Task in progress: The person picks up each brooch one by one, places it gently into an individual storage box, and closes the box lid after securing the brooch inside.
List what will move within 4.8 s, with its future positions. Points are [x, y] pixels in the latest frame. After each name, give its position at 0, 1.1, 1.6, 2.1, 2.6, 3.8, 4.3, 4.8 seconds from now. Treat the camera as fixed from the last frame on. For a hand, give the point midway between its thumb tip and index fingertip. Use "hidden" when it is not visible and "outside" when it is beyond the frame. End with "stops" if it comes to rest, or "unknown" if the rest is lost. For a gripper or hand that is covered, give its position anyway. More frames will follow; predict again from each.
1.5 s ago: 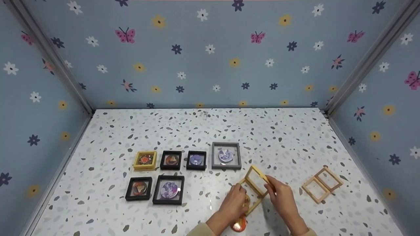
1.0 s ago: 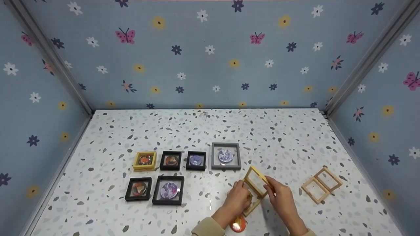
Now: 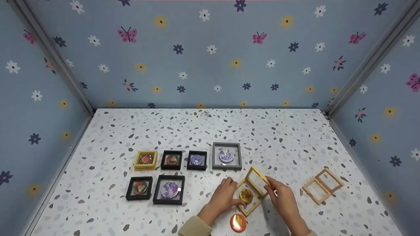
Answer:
large yellow display box: [252, 192] [250, 193] [247, 195] [246, 195] [247, 195] [247, 195] [243, 195] [235, 195]
round yellow brooch: [246, 196] [246, 196] [246, 196] [246, 196] [246, 196] [246, 195] [242, 196] [234, 195]
left hand: [236, 192] [227, 193] [228, 194] [227, 194] [228, 192] [235, 197] [232, 199] [224, 201]
right hand: [260, 178] [258, 182] [252, 194] [246, 206] [243, 209] [270, 185] [304, 170] [328, 174]

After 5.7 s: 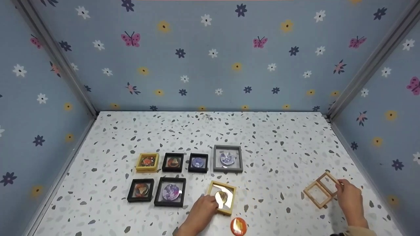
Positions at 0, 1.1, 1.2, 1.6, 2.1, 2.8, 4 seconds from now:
large yellow display box: [221, 197] [208, 195] [206, 194] [203, 193] stops
round yellow brooch: [221, 197] [209, 195] [207, 194] [204, 193] stops
small tan wooden display box: [324, 189] [295, 192] [292, 193] [279, 196] [268, 198] [260, 201] [260, 201]
left hand: [213, 206] [202, 202] [201, 202] [198, 201] [198, 201] [197, 201] [237, 220]
right hand: [333, 180] [305, 182] [301, 182] [287, 184] [275, 186] [268, 189] [269, 189]

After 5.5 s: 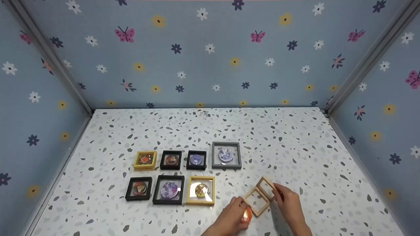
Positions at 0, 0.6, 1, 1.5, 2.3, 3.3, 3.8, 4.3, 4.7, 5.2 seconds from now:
round orange-red brooch: [245, 215] [257, 203] [258, 201] stops
left hand: [243, 211] [254, 198] [255, 196] [254, 195] [250, 196] [243, 199] [242, 199] [242, 198] stops
right hand: [268, 184] [268, 184] [268, 184] [268, 185] [267, 185] [265, 188] [256, 200] [251, 209] stops

